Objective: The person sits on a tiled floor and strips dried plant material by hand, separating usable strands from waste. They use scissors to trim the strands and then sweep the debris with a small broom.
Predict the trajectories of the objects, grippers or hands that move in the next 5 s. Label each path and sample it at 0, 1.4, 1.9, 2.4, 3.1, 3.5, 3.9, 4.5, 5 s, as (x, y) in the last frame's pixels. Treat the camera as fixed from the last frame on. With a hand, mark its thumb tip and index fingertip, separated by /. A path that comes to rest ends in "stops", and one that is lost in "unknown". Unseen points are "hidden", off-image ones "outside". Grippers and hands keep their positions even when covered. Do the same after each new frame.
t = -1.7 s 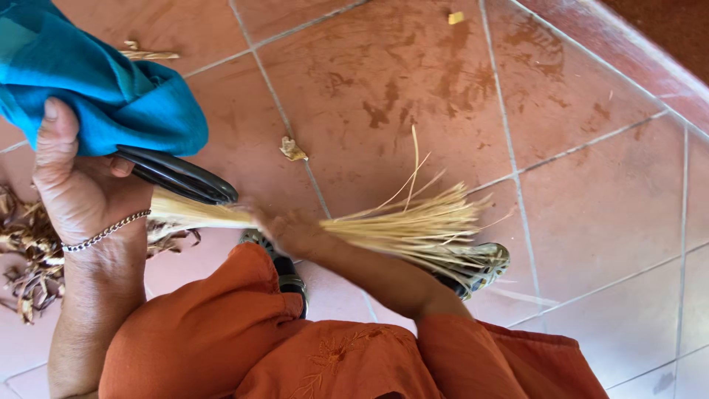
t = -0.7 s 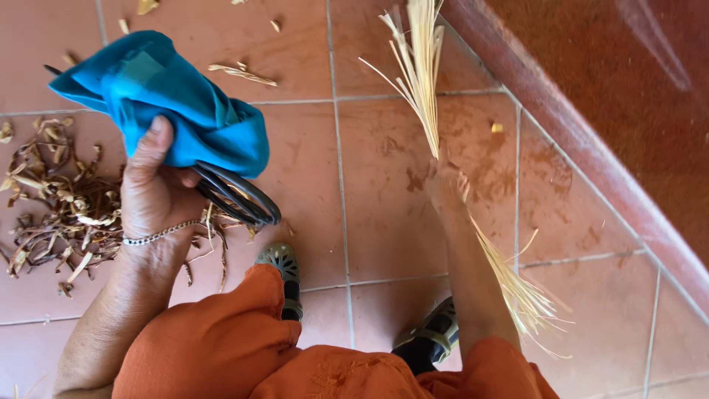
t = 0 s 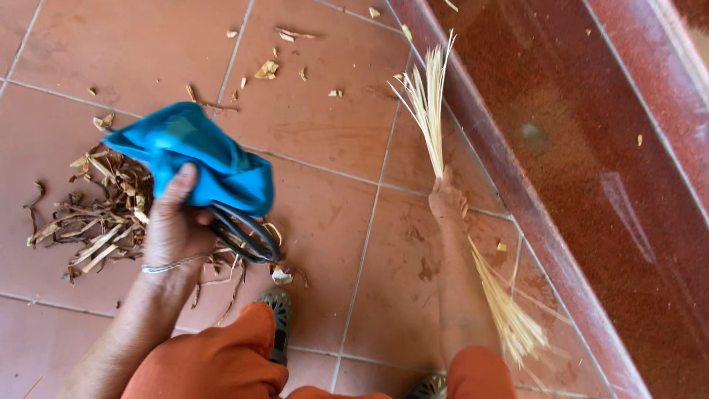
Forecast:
bundle of pale straw strands: (449, 199) (430, 161) (483, 66) (469, 139) (309, 147) (414, 91) (470, 117) (539, 100) (562, 210)
blue cloth: (197, 158) (73, 195) (221, 208) (176, 170) (211, 241) (200, 277) (210, 267) (218, 248) (237, 209)
black scissors: (219, 216) (85, 232) (199, 229) (160, 187) (188, 257) (173, 276) (187, 250) (192, 230) (223, 189)
pile of brown plant scraps: (102, 211) outside outside stops
left hand: (185, 170)/(191, 156) (80, 182)/(44, 182) (222, 216)/(212, 185) (191, 173)/(166, 155) (215, 249)/(199, 232) (201, 278)/(185, 264) (211, 275)/(199, 259) (216, 259)/(202, 242) (232, 221)/(225, 201)
right hand: (424, 180)/(431, 179) (416, 160)/(417, 146) (457, 45)/(451, 14) (447, 125)/(451, 100) (286, 127)/(282, 117) (398, 76)/(403, 58) (462, 105)/(464, 90) (518, 93)/(520, 73) (549, 204)/(557, 189)

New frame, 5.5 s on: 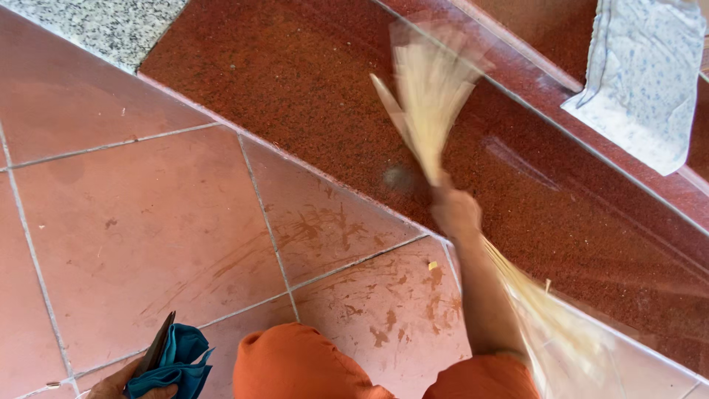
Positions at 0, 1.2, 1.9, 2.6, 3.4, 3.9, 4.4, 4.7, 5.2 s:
bundle of pale straw strands: (456, 211) (385, 368) (234, 211) (128, 203) outside (21, 348) outside outside outside
blue cloth: (177, 362) outside outside (81, 370) outside outside outside outside outside
black scissors: (155, 349) (130, 397) (144, 385) (70, 381) outside outside outside outside outside
left hand: (172, 375)/(160, 350) outside/(147, 392) outside/(159, 386) (79, 371)/(58, 353) outside outside outside outside outside
right hand: (442, 199)/(442, 186) (379, 370)/(379, 348) (225, 221)/(210, 192) (94, 205)/(73, 178) outside (11, 364)/outside outside outside outside

